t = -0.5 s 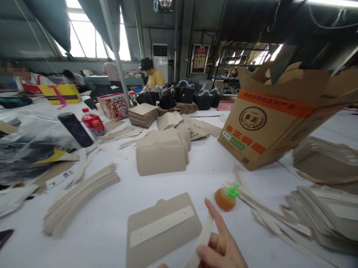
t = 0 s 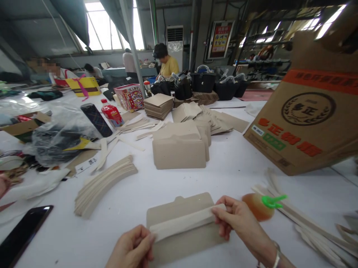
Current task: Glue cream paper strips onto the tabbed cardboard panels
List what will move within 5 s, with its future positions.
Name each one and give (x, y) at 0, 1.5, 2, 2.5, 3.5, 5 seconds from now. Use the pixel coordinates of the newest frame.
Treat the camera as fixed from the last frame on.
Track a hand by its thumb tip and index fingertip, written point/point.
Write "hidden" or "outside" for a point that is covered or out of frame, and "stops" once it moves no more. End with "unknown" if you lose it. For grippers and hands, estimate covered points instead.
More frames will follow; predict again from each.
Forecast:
tabbed cardboard panel: (183, 232) (183, 232) (183, 232) (183, 232) (185, 219) hidden
narrow cream paper strip: (186, 223) (177, 207) (176, 206) (178, 204) (179, 207) hidden
right hand: (211, 206)/(215, 212) (207, 195)/(210, 202) (207, 196)/(210, 202) (208, 196)/(210, 202) (214, 202)/(205, 193) (221, 197)/(226, 207)

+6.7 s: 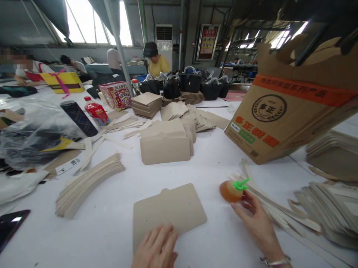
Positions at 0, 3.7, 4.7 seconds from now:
glue bottle with green nozzle: (232, 191) (222, 217) (167, 223)
right hand: (236, 202)/(242, 193) (220, 226)/(223, 203) (167, 232)/(171, 202)

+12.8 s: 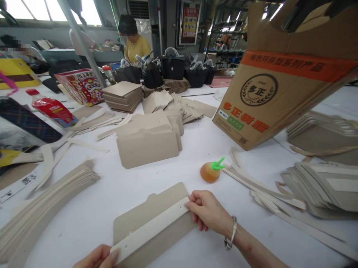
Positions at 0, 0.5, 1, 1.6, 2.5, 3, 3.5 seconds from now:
cream paper strip with two holes: (151, 229) (152, 226) (154, 226) (160, 221) (155, 223) stops
right hand: (186, 204)/(190, 209) (186, 202)/(189, 208) (184, 202)/(189, 209) (183, 202)/(191, 211) (184, 202)/(189, 210) (186, 203)/(189, 207) (189, 203)/(185, 199)

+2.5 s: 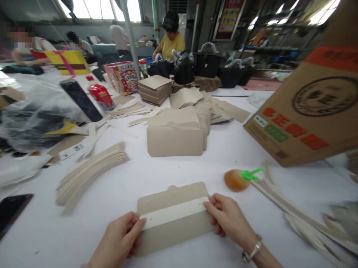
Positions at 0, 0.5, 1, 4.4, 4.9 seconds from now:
narrow cream paper strip: hidden hidden hidden (170, 226) (178, 240)
right hand: (206, 202)/(210, 211) (208, 204)/(210, 209) (212, 205)/(208, 200) (156, 203)/(153, 215) (216, 220)/(213, 221)

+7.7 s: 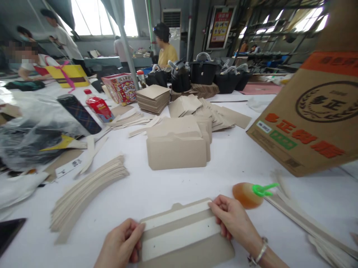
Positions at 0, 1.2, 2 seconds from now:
right hand: (209, 202)/(215, 212) (212, 203)/(214, 208) (235, 230)/(223, 224)

